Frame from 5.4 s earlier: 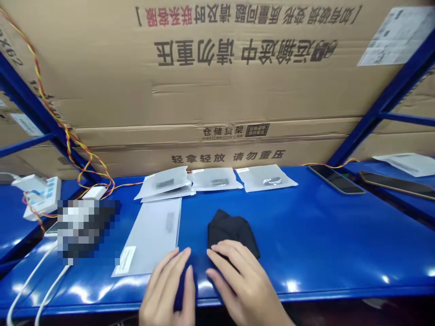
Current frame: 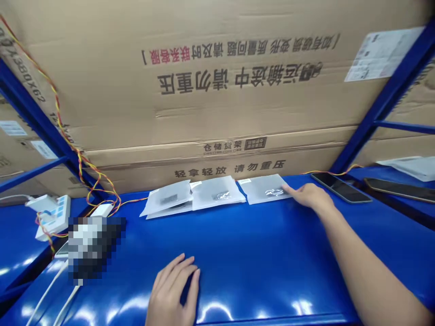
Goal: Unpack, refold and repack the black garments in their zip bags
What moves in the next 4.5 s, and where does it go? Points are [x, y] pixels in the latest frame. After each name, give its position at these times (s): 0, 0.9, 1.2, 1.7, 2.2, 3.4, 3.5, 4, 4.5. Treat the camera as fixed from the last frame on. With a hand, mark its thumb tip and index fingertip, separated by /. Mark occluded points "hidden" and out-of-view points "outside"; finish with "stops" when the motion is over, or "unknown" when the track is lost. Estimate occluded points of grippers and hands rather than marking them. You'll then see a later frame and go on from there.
frosted zip bag: [266, 188] [239, 263] [251, 259] [249, 265] [224, 255] [229, 268] [229, 270] [181, 282] [164, 258]
left hand: [196, 275]/[200, 269] [223, 210]/[222, 217] [230, 212]/[221, 227] [225, 210]/[225, 222] [209, 201]/[206, 213] [223, 211]/[223, 222] [224, 210]/[223, 221] [184, 221]/[179, 227] [226, 266]/[231, 251]
right hand: [282, 182]/[298, 189] [224, 210]/[224, 220] [227, 208]/[236, 218] [226, 208]/[236, 218] [227, 237]/[240, 237] [220, 250]/[236, 248] [221, 247]/[231, 246] [263, 243]/[266, 231] [269, 261]/[260, 253]

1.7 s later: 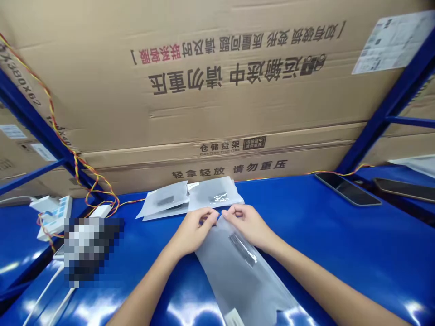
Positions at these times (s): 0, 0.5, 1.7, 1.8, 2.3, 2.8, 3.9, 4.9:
frosted zip bag: [239, 274] [213, 264] [219, 277] [219, 279] [171, 288] [152, 265] stops
black garment: hidden hidden hidden hidden [250, 260] [253, 255] [261, 251] [260, 279]
left hand: [218, 215]/[218, 226] [202, 205]/[199, 217] [216, 215]/[216, 227] [216, 215]/[215, 226] [176, 225]/[172, 231] [213, 276]/[219, 261] [205, 251]/[209, 235] [224, 325]/[231, 314]
right hand: [219, 213]/[230, 223] [217, 244]/[233, 243] [211, 257]/[228, 255] [212, 254]/[223, 253] [256, 250]/[260, 236] [261, 270]/[253, 261] [329, 241]/[323, 233] [355, 311]/[343, 300]

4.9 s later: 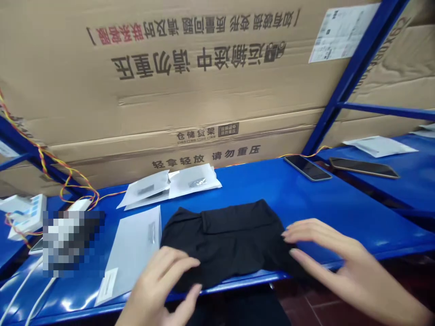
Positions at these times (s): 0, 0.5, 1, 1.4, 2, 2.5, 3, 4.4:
black garment: [224, 244] [228, 248] [230, 243] [230, 242] [235, 247] [228, 246] [228, 232] [212, 238]
left hand: [191, 282]/[198, 273] [201, 263]/[201, 265] [204, 204]/[204, 203] [206, 203]/[202, 202] [203, 248]/[214, 244] [172, 274]/[174, 270] [182, 224]/[187, 222] [197, 282]/[206, 266]
right hand: [291, 256]/[285, 251] [281, 240]/[275, 235] [259, 187]/[254, 184] [248, 189]/[251, 191] [285, 229]/[270, 226] [304, 252]/[292, 246] [268, 212]/[267, 205] [250, 222]/[257, 221]

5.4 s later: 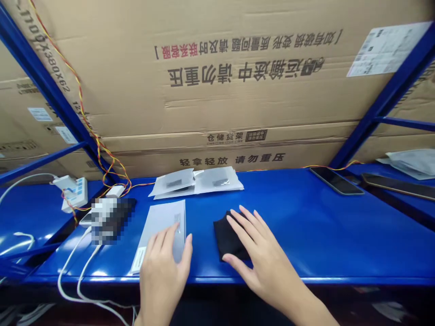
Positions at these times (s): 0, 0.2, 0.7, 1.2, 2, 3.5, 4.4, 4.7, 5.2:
frosted zip bag: [162, 228] [162, 231] [190, 229] [229, 240] [214, 220] [236, 240] [249, 192] [252, 177] [254, 177]
black garment: [230, 237] [238, 255] [301, 256] [275, 275] hidden hidden hidden hidden hidden
left hand: [188, 240]/[181, 227] [176, 239]/[178, 228] [180, 257]/[205, 238] [219, 250]/[237, 219] [209, 236]/[232, 209] [201, 281]/[216, 279] [214, 240]/[216, 221] [215, 240]/[219, 229] [214, 241]/[219, 230]
right hand: [227, 253]/[225, 220] [230, 296]/[225, 237] [318, 250]/[284, 236] [267, 263]/[266, 239] unknown

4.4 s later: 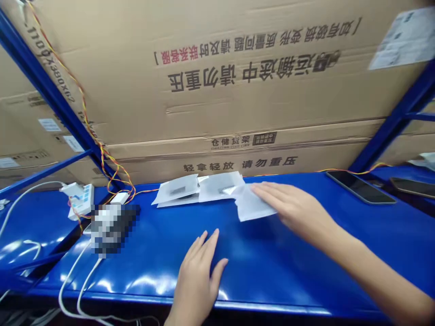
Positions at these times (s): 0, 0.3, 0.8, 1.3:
frosted zip bag: [256, 203] [259, 183] [261, 184] [271, 185]
left hand: [219, 257]/[220, 235] [219, 257]/[224, 243] [219, 257]/[224, 244] [244, 278]/[248, 238]
right hand: [274, 199]/[248, 190] [269, 187]/[258, 174] [267, 193]/[259, 179] [240, 283]/[215, 222]

